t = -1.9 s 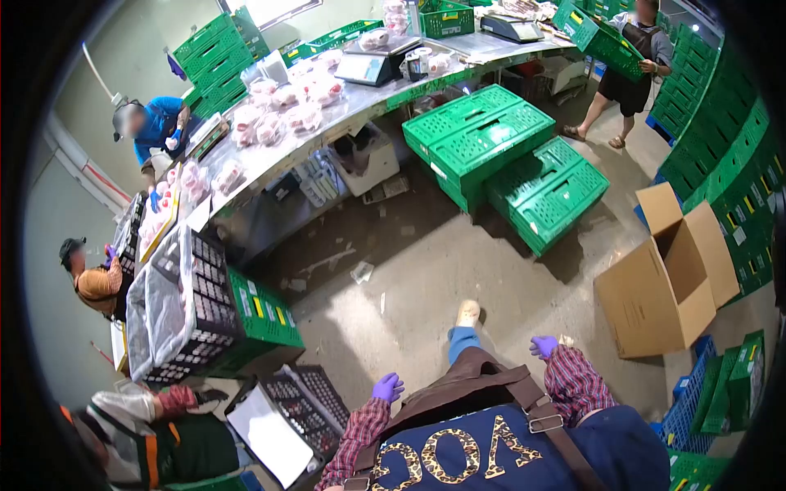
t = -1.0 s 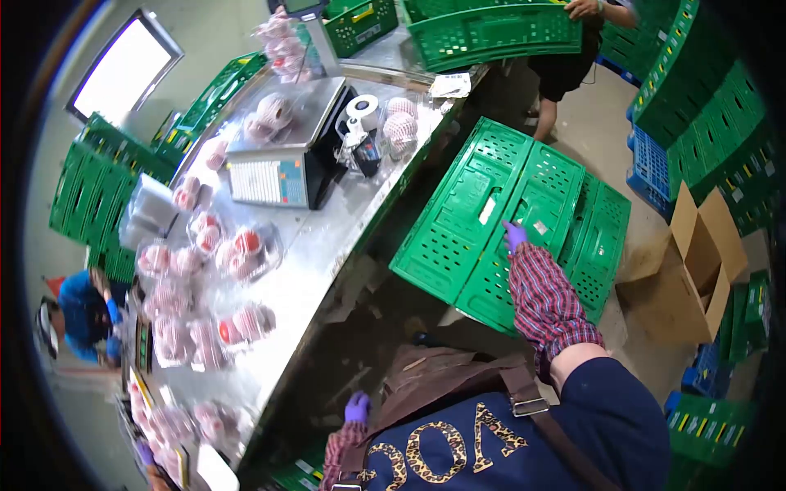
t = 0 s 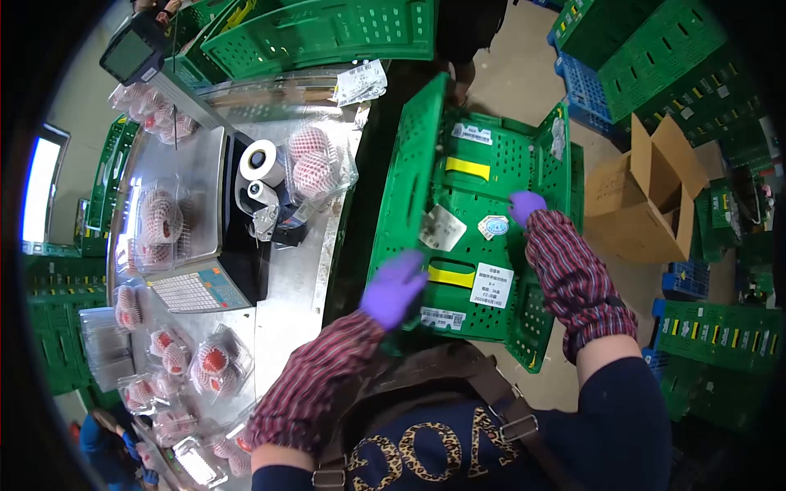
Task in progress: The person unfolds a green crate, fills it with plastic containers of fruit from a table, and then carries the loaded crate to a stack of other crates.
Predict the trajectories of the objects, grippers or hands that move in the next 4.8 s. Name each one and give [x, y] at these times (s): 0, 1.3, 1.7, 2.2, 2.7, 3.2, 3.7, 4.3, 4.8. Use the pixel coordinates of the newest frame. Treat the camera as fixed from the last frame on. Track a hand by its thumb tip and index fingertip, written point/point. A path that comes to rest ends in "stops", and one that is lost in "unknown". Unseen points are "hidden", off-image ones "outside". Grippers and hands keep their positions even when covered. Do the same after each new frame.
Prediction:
green folding crate: [473, 227] [462, 266] [456, 276] [451, 262] [446, 228] [452, 234] [427, 272] stops
white paper label: [491, 286] [492, 286] [490, 287] [533, 183] [370, 90] [373, 104] stops
clear fruit container: [157, 227] [157, 227] [157, 227] [157, 227] [157, 227] [157, 227] [157, 227] [157, 227] [219, 278]
clear fruit container: [263, 441] [263, 441] [263, 441] [263, 441] [263, 441] [263, 441] [263, 441] [270, 441] [193, 405]
left hand: [415, 286]/[420, 264] [369, 287]/[352, 256] [368, 289]/[351, 258] [367, 292]/[347, 262] [368, 303]/[350, 272] [373, 309]/[353, 275] [349, 417]/[343, 402] [295, 458]/[293, 456] [221, 457]/[210, 450]
right hand: [508, 209]/[511, 200] [495, 313]/[496, 306] [480, 309]/[483, 302] [531, 177]/[539, 176] [367, 100]/[364, 95] [446, 264]/[448, 252] [440, 407]/[431, 382] [196, 332]/[200, 314] [255, 297]/[249, 287]

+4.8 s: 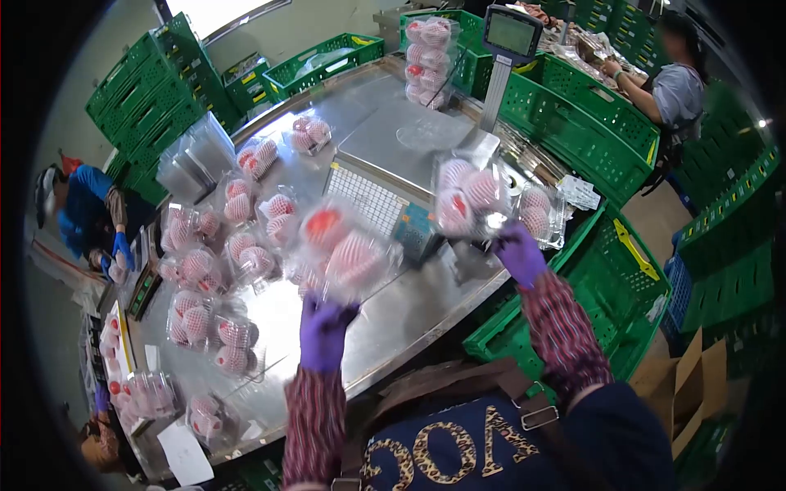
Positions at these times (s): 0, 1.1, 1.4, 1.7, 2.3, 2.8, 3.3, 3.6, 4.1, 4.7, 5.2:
clear fruit container: [472, 199] [469, 279] [570, 336] [517, 344] stops
clear fruit container: [344, 249] [424, 150] [424, 150] [424, 150] [455, 166] [482, 264] [440, 270] [546, 287] [560, 302] stops
clear fruit container: [365, 260] [365, 260] [365, 260] [323, 282] [336, 155] [443, 147] [443, 147] [443, 147] [443, 147] [467, 161] [452, 270]
clear fruit container: [235, 345] [235, 345] [235, 345] [235, 345] [235, 345] [235, 345] [235, 345] [235, 345] [237, 359] [336, 212] [435, 145]
blue and white sticker: hidden hidden hidden hidden hidden hidden [468, 262] [567, 285] [567, 298] stops
left hand: [334, 310]/[323, 295] [451, 281]/[440, 251] [380, 314]/[383, 309] [299, 324]/[297, 317] [324, 171]/[317, 163] [439, 232]/[451, 225] [430, 265]/[407, 240] [515, 289]/[493, 254] [243, 382]/[246, 381] [315, 276]/[311, 268] [414, 247]/[429, 240]
right hand: [506, 232]/[505, 223] [510, 274]/[531, 245] [603, 350]/[591, 340] [560, 335]/[557, 333] [495, 182]/[492, 185] [526, 298]/[520, 281] [485, 250]/[489, 246] [547, 320]/[550, 301] [590, 310]/[595, 307] [501, 186]/[499, 182] [506, 287]/[502, 281]

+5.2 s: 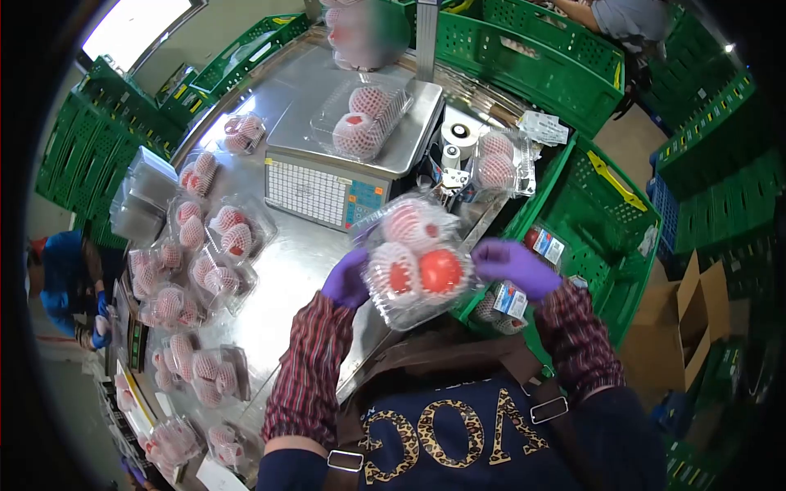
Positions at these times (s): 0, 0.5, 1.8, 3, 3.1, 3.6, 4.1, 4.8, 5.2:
clear fruit container: [415, 260] [427, 238] [554, 224] stops
clear fruit container: [364, 120] [364, 120] [364, 120] [411, 246] [431, 229] [602, 182] [578, 208] hidden hidden
clear fruit container: [216, 376] [216, 376] [243, 363] [378, 105] [378, 105] [378, 105] [378, 105] [362, 114] [446, 172]
clear fruit container: [216, 273] [216, 273] [216, 273] [216, 273] [216, 273] [216, 273] [216, 273] [216, 273] [297, 161]
blue and white sticker: hidden hidden hidden [483, 205] [450, 229] [605, 182] [582, 202] hidden hidden
left hand: [365, 249]/[382, 233] [408, 256]/[375, 228] [247, 399]/[245, 402] [402, 266]/[373, 234] [425, 259]/[390, 225] [526, 235]/[502, 202] [326, 336]/[324, 331] [218, 318]/[218, 317] [276, 210]/[274, 201]
right hand: [478, 273]/[472, 264] [462, 236]/[478, 208] [374, 162]/[374, 162] [492, 214]/[496, 202] [466, 231]/[474, 211] [614, 206]/[620, 193] [593, 219]/[578, 223] [414, 111]/[409, 115] [484, 213]/[482, 200]

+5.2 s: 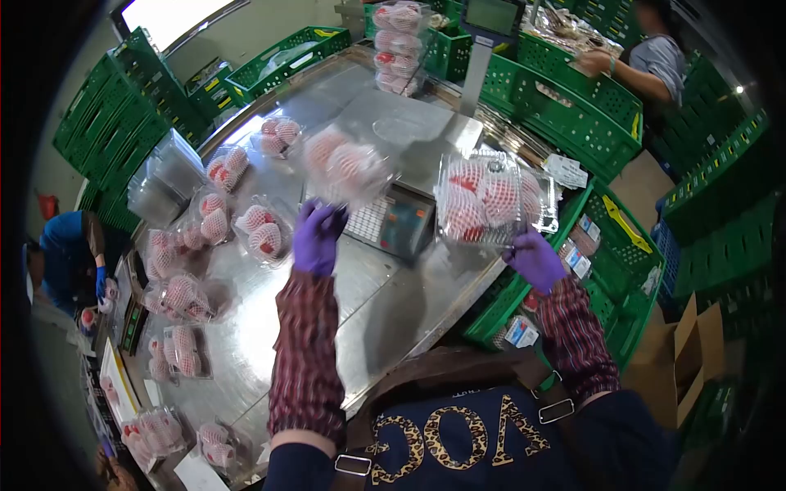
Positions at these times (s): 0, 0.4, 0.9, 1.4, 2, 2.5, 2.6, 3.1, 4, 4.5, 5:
clear fruit container: [481, 200] [435, 284] [479, 272] [590, 329] stops
clear fruit container: [346, 168] [414, 145] [414, 145] [414, 145] [413, 145] [469, 268] [449, 280] [467, 255] hidden hidden [594, 320]
clear fruit container: [262, 232] [262, 232] [262, 232] [262, 232] [297, 135] [407, 138] [407, 138] [407, 138] [407, 138] [424, 148] [454, 259]
clear fruit container: [179, 297] [179, 297] [179, 297] [179, 297] [179, 297] [179, 297] [179, 297] [179, 297] [179, 304] [296, 207] [419, 138]
left hand: [322, 211]/[320, 203] [397, 276]/[407, 261] [472, 287]/[446, 257] [277, 274]/[280, 271] [271, 171]/[264, 169] [422, 242]/[431, 234] [413, 266]/[426, 254] [454, 269]/[427, 238] [184, 306]/[184, 294] [239, 220]/[242, 226] [407, 226]/[419, 213]
right hand: [516, 240]/[515, 228] [511, 238]/[516, 224] [506, 302]/[528, 269] [588, 375]/[598, 363] [467, 152]/[461, 154] [515, 302]/[507, 282] [517, 276]/[514, 257] [504, 264]/[520, 240] [570, 252]/[571, 242] [456, 189]/[456, 182] [510, 284]/[498, 267]

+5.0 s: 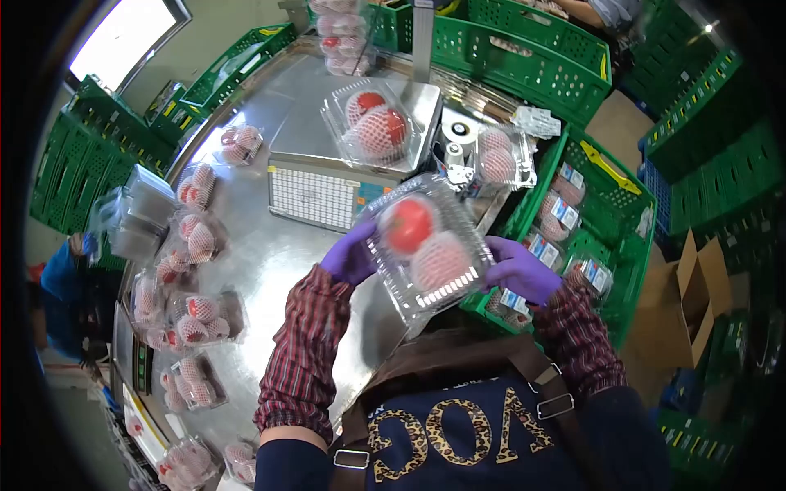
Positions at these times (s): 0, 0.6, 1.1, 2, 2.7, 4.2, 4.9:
clear fruit container: [425, 245] [462, 218] [616, 230] [597, 240] stops
clear fruit container: [372, 124] [372, 124] [372, 124] [375, 131] [408, 263] hidden hidden
clear fruit container: [203, 319] [203, 319] [203, 319] [211, 311] [371, 145] stops
left hand: [367, 221]/[382, 204] [437, 233]/[412, 203] [371, 269]/[368, 259] [198, 340]/[198, 340] [373, 253]/[387, 237] [281, 489]/[282, 487] [249, 466]/[250, 470]
right hand: [489, 263]/[474, 245] [493, 224]/[509, 195] [629, 248]/[631, 239] [419, 163]/[418, 158] [489, 238]/[488, 223] [627, 222]/[628, 216] [409, 185]/[408, 177]

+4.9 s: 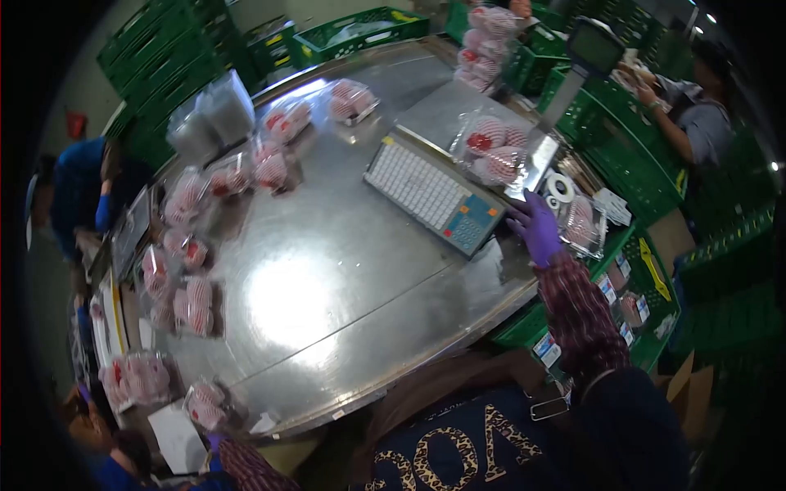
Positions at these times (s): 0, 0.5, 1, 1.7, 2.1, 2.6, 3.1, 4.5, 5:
clear fruit container: [494, 150] [494, 146] [515, 172] [560, 258] [494, 264] [586, 343] hidden hidden hidden
clear fruit container: [208, 405] [208, 405] [218, 350] [509, 142] [509, 142] [509, 142] [509, 142] [497, 262] [625, 313]
clear fruit container: [196, 306] [196, 306] [196, 306] [196, 306] [196, 306] [196, 306] [194, 299] [500, 145] [500, 145]
blue and white sticker: hidden hidden hidden hidden [566, 246] [599, 360] hidden hidden hidden
blue and white sticker: hidden hidden hidden hidden hidden hidden hidden [545, 256] [639, 322]
left hand: [209, 401]/[208, 404] [222, 394]/[222, 400] [231, 368]/[236, 374] [512, 198]/[521, 209] [480, 267]/[466, 239] [488, 318]/[474, 290] [201, 305]/[203, 305] [495, 265]/[472, 236] [414, 293]/[407, 272]
right hand: [530, 197]/[526, 192] [528, 180]/[525, 174] [541, 218]/[539, 207] [589, 310]/[584, 285] [571, 248]/[573, 245] [591, 342]/[586, 327] [603, 328]/[608, 316] [559, 250]/[560, 244] [620, 330]/[608, 317]

